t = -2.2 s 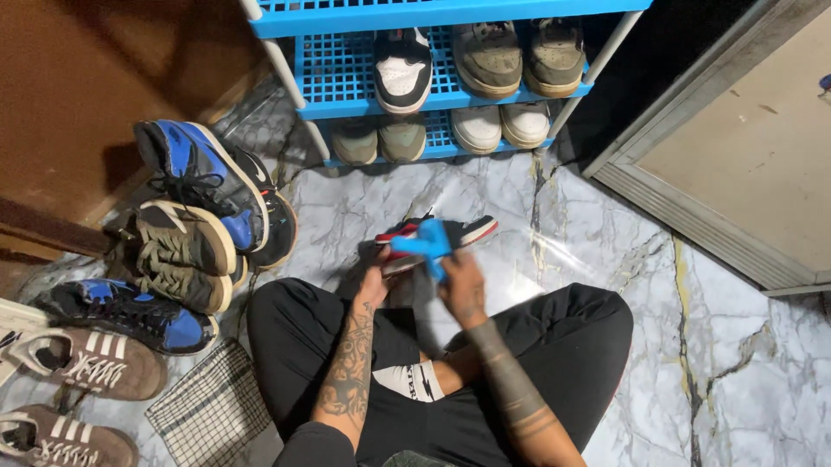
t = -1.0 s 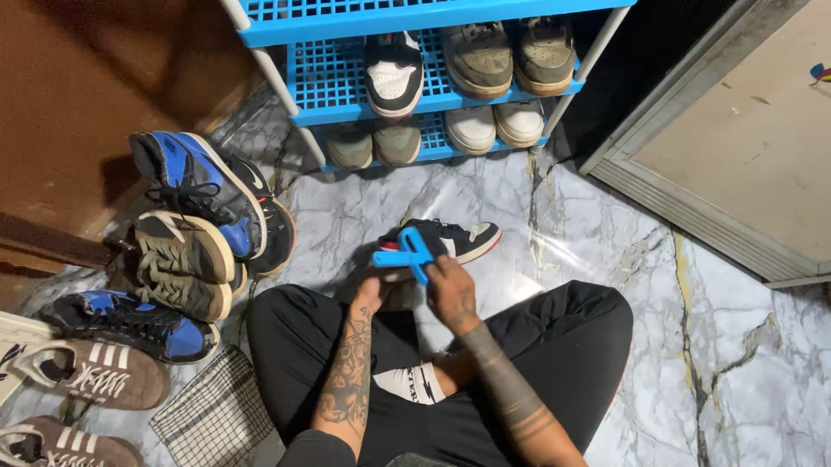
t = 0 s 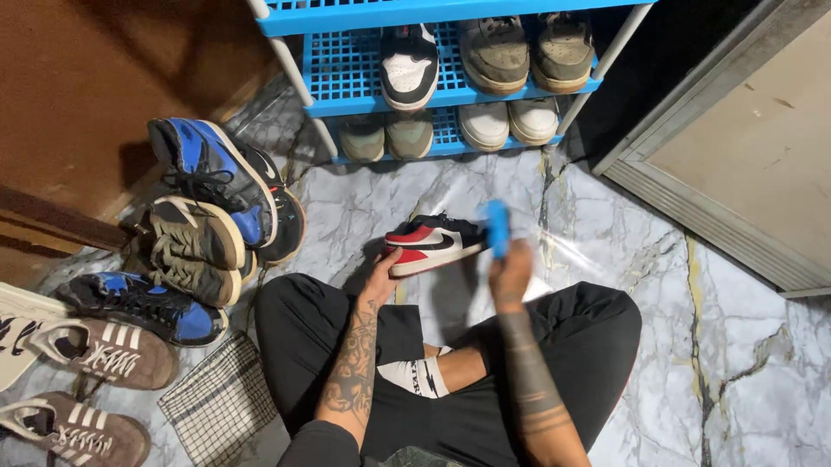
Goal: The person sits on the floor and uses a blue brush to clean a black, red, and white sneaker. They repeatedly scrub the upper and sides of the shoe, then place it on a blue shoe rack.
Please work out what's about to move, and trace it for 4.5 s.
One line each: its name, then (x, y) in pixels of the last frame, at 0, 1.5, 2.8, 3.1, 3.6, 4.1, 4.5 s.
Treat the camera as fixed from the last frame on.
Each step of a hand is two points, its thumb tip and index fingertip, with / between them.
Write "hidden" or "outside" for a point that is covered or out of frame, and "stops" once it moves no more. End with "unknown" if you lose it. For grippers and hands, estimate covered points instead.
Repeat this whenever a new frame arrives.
blue brush with black bristles: (496, 230) (550, 226) (509, 226) (443, 230) (419, 241) (421, 247) (470, 222)
right hand: (500, 259)/(498, 254) (530, 244)/(536, 243) (504, 246)/(507, 243) (453, 247)/(461, 242) (428, 260)/(434, 255) (434, 273)/(437, 257) (481, 249)/(477, 253)

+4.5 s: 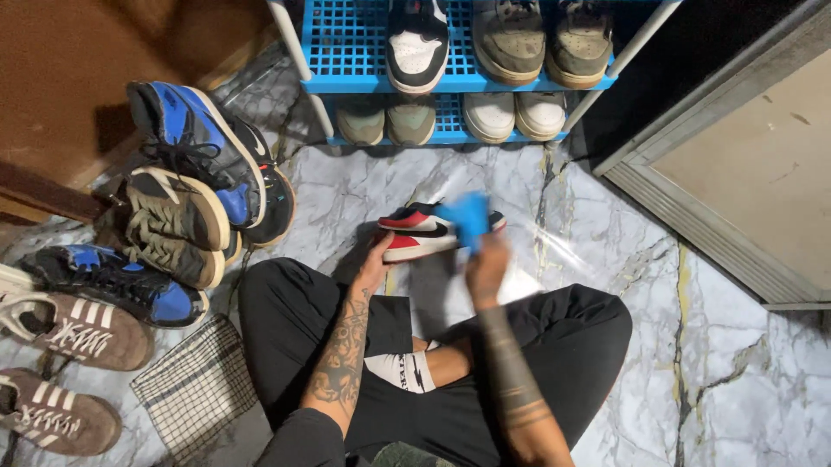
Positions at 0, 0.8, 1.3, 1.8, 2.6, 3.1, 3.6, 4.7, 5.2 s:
blue brush with black bristles: (469, 221) (427, 231) (424, 244) (408, 249) (523, 218) (517, 219) (493, 220) (522, 216) (509, 215)
left hand: (398, 226)/(387, 223) (389, 242)/(387, 241) (396, 233)/(389, 234) (397, 249)/(388, 240) (404, 233)/(381, 230) (405, 239)/(390, 226) (405, 232)/(382, 231) (397, 235)/(388, 229) (406, 239)/(394, 229)
right hand: (478, 248)/(473, 252) (433, 252)/(443, 246) (437, 268)/(441, 255) (434, 276)/(431, 266) (503, 233)/(508, 233) (500, 239)/(509, 233) (486, 244)/(491, 240) (503, 234)/(510, 233) (495, 239)/(499, 237)

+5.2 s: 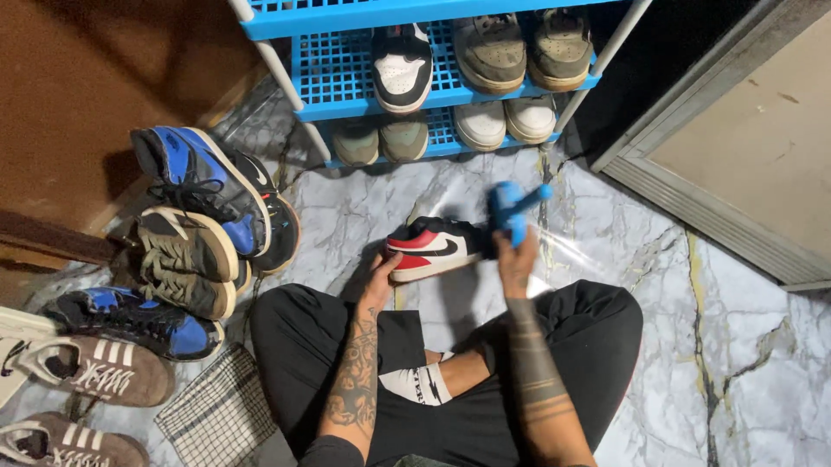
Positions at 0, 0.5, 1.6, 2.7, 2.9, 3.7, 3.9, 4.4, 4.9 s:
black, red and white sneaker: (441, 249) (437, 249) (440, 247) (445, 264) (438, 260) (426, 274) (433, 272) (429, 280) (418, 278)
blue brush with black bristles: (506, 214) (487, 218) (486, 219) (503, 230) (501, 227) (452, 243) (520, 228) (505, 231) (460, 250)
left hand: (406, 246)/(395, 237) (406, 247)/(393, 239) (405, 246)/(392, 240) (408, 274)/(396, 237) (404, 280)/(388, 248) (416, 296)/(402, 292) stops
right hand: (495, 239)/(499, 237) (478, 240)/(490, 238) (478, 240)/(489, 238) (499, 246)/(510, 247) (495, 241)/(506, 240) (464, 260)/(477, 263) (510, 244)/(520, 253) (500, 246)/(507, 252) (480, 261)/(493, 264)

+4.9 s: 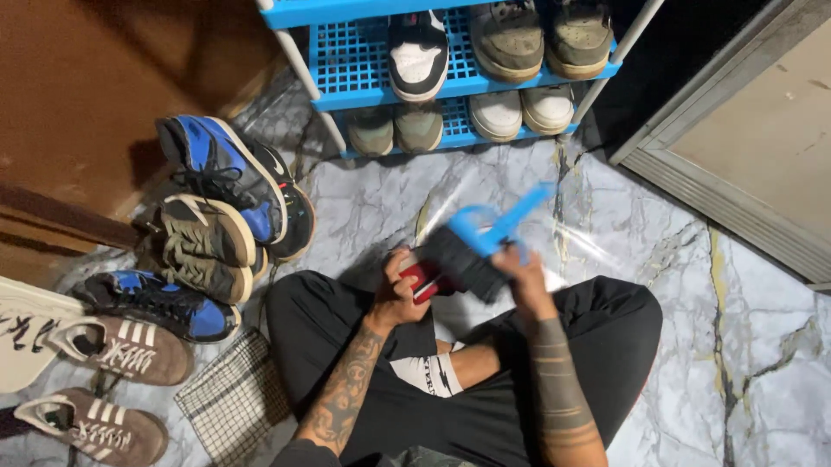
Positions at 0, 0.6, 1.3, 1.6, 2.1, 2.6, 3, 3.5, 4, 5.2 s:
black, red and white sneaker: (432, 270) (443, 267) (430, 270) (449, 261) (445, 266) (449, 251) (430, 263) (442, 253) stops
blue brush with black bristles: (475, 244) (499, 227) (468, 246) (543, 224) (513, 225) (461, 257) (472, 241) (463, 247) (496, 226) (470, 233)
left hand: (429, 286)/(415, 283) (429, 289)/(417, 284) (429, 291)/(418, 283) (431, 293)/(422, 287) (430, 290)/(423, 288) (426, 288)/(418, 286) (423, 282)/(415, 277) (418, 278)/(410, 270) (418, 279)/(410, 266) (416, 279)/(407, 263)
right hand: (495, 254)/(508, 258) (510, 239)/(513, 242) (478, 253)/(495, 257) (530, 239)/(539, 249) (514, 245)/(527, 255) (479, 265)/(497, 268) (487, 256)/(505, 263) (476, 258)/(494, 263) (500, 244)/(510, 248) (480, 251)/(493, 257)

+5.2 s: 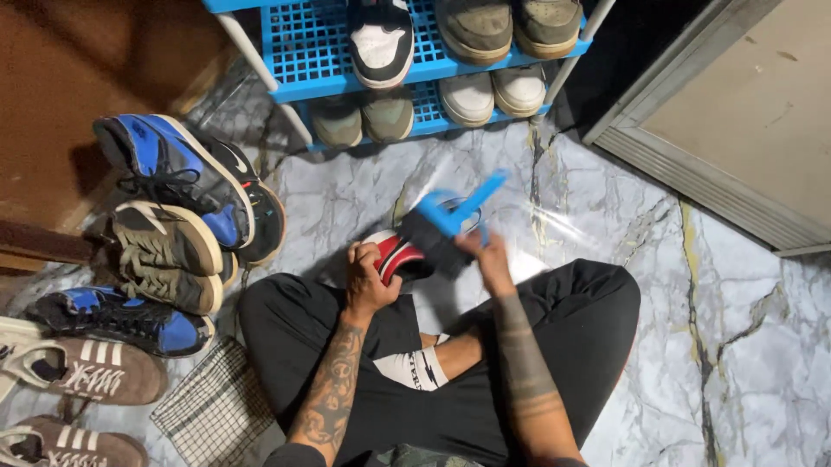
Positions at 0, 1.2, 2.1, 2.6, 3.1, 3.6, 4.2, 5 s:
blue brush with black bristles: (445, 223) (432, 236) (437, 220) (485, 209) (518, 202) (528, 202) (450, 230) (403, 257)
left hand: (393, 275)/(382, 261) (389, 272)/(378, 258) (403, 277)/(388, 284) (408, 274)/(391, 281) (404, 273)/(390, 275) (387, 273)/(382, 253) (371, 258)/(376, 253) (360, 232)/(376, 242)
right hand: (457, 241)/(471, 246) (452, 246)/(466, 250) (456, 233)/(467, 245) (492, 223)/(498, 231) (512, 217)/(521, 228) (515, 224)/(523, 235) (464, 246)/(476, 248) (426, 265)/(440, 269)

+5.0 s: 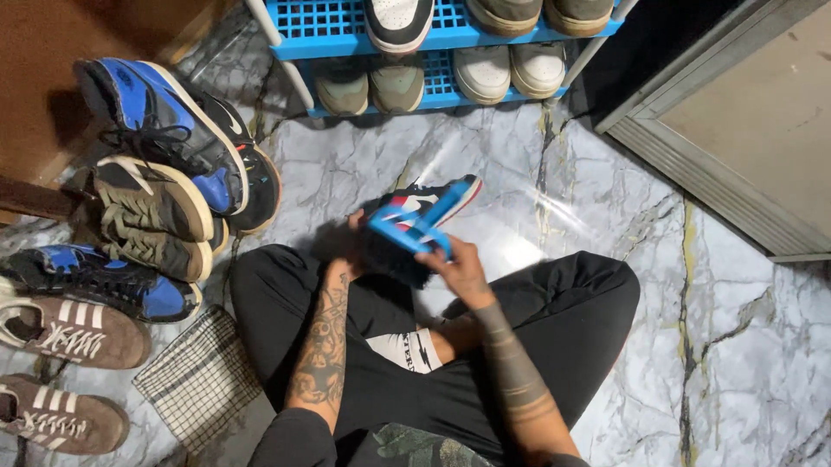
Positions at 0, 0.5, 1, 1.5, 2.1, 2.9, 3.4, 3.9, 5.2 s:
blue brush with black bristles: (406, 237) (412, 226) (527, 194) (526, 190) (454, 213) (527, 190) (505, 188) (481, 199) (543, 192)
left hand: (363, 208)/(377, 220) (358, 206)/(381, 225) (368, 203)/(365, 216) (371, 206)/(373, 215) (375, 204)/(377, 213) (364, 204)/(380, 224) (378, 204)/(378, 219) (382, 206)/(373, 215) (385, 207)/(368, 208)
right hand: (430, 247)/(443, 253) (428, 240)/(444, 248) (513, 207)/(522, 220) (521, 203)/(530, 216) (460, 231)/(479, 242) (505, 207)/(516, 219) (495, 210)/(504, 222) (478, 218)/(489, 227) (528, 207)/(536, 221)

